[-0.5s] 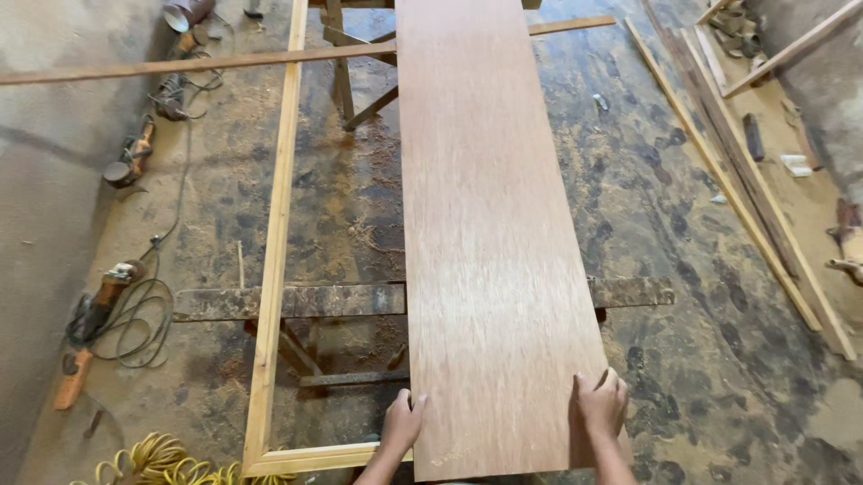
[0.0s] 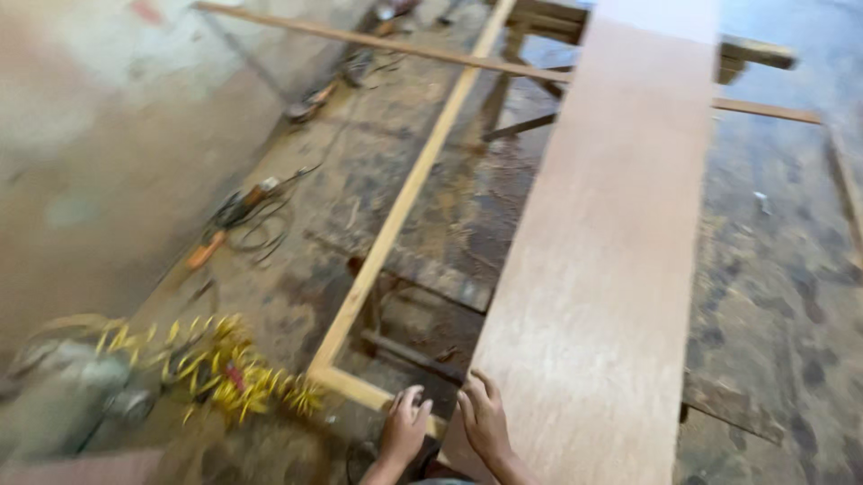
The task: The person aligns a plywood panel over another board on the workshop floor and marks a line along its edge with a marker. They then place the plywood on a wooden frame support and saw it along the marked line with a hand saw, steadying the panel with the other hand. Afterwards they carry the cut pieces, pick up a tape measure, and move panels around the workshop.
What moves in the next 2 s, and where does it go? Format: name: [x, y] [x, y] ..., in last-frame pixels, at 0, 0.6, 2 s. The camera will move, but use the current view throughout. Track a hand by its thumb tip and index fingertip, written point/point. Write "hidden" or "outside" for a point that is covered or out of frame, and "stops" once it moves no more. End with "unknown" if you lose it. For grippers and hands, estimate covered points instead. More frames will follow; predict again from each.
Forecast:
left hand: [426, 401]/[419, 388] outside outside
right hand: [465, 395]/[466, 388] [381, 440]/[389, 436] outside

